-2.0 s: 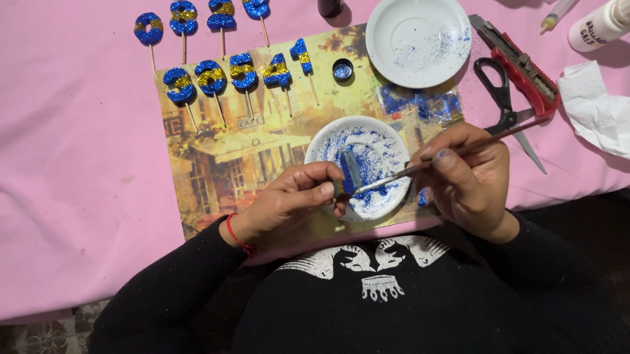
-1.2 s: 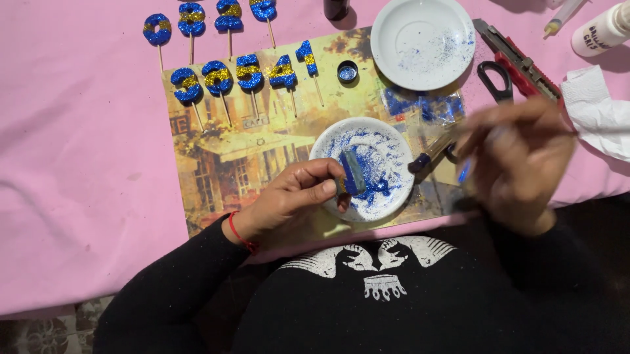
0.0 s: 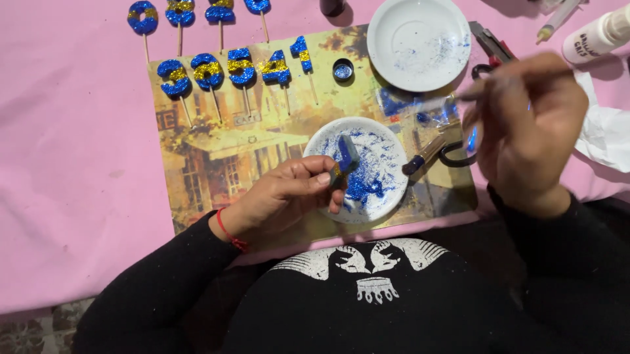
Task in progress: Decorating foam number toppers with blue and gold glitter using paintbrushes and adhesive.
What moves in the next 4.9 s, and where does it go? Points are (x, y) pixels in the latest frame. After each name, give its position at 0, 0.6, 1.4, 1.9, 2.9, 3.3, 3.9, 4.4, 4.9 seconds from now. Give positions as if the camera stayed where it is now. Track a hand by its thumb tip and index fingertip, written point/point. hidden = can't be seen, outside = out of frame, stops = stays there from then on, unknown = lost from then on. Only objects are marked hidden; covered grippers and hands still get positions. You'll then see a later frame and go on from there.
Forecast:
glittery number 7 topper: (342, 165) (348, 178) (349, 178) (349, 176) (340, 154) (338, 145) (340, 149) (329, 140) (318, 143)
thin long-handled paintbrush: (497, 89) (475, 123) (460, 110) (487, 54) (493, 46) (467, 42) (452, 45) (442, 51) (442, 51)
left hand: (330, 182)/(338, 180) (333, 193)/(344, 195) (334, 192)/(346, 192) (334, 190)/(343, 191) (326, 170)/(330, 179) (326, 161)/(328, 169) (326, 163)/(331, 172) (318, 157)/(321, 164) (306, 160)/(316, 166)
right hand: (501, 69)/(496, 77) (440, 134)/(438, 134) (435, 112)/(432, 116) (458, 50)/(462, 48) (467, 45)/(471, 35) (478, 38)/(494, 27) (468, 40)/(470, 53) (420, 134)/(405, 130) (363, 198)/(349, 175)

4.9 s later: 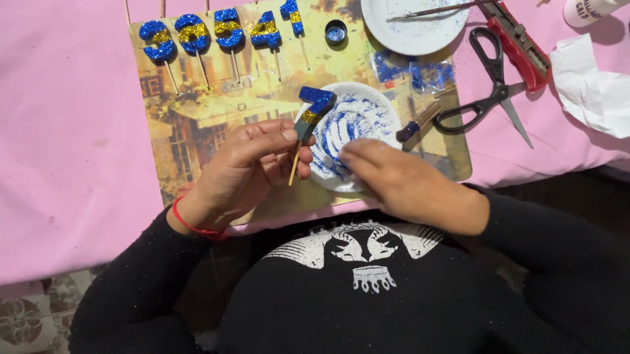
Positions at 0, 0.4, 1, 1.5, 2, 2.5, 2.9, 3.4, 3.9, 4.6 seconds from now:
glittery number 7 topper: (310, 116) (317, 116) (320, 123) (344, 148) (343, 141) (342, 142) (330, 138) (320, 133) (330, 139) (321, 137)
left hand: (297, 135)/(308, 142) (302, 133)/(309, 143) (305, 137)/(314, 145) (328, 166)/(346, 171) (331, 165)/(352, 167) (331, 165)/(352, 166) (319, 162)/(339, 163) (308, 162)/(329, 161) (319, 162)/(340, 162) (312, 159)/(319, 167)
right hand: (357, 176)/(343, 152) (364, 167)/(356, 143) (351, 167)/(350, 165) (368, 124)/(364, 123) (366, 110)/(356, 113) (354, 112)/(349, 114) (369, 138)/(360, 122) (352, 168)/(347, 160) (351, 118)/(340, 119) (360, 156)/(348, 135)

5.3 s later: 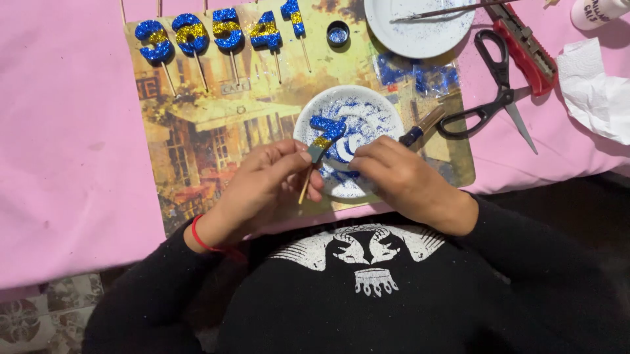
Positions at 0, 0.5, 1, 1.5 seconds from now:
glittery number 7 topper: (322, 143) (340, 157) (334, 161) (315, 140)
left hand: (311, 155)/(316, 163) (326, 174)/(333, 179) (321, 177)/(327, 184) (301, 156)/(299, 155)
right hand: (358, 168)/(353, 164) (372, 131)/(364, 134) (378, 158)/(366, 138) (356, 173)/(344, 140)

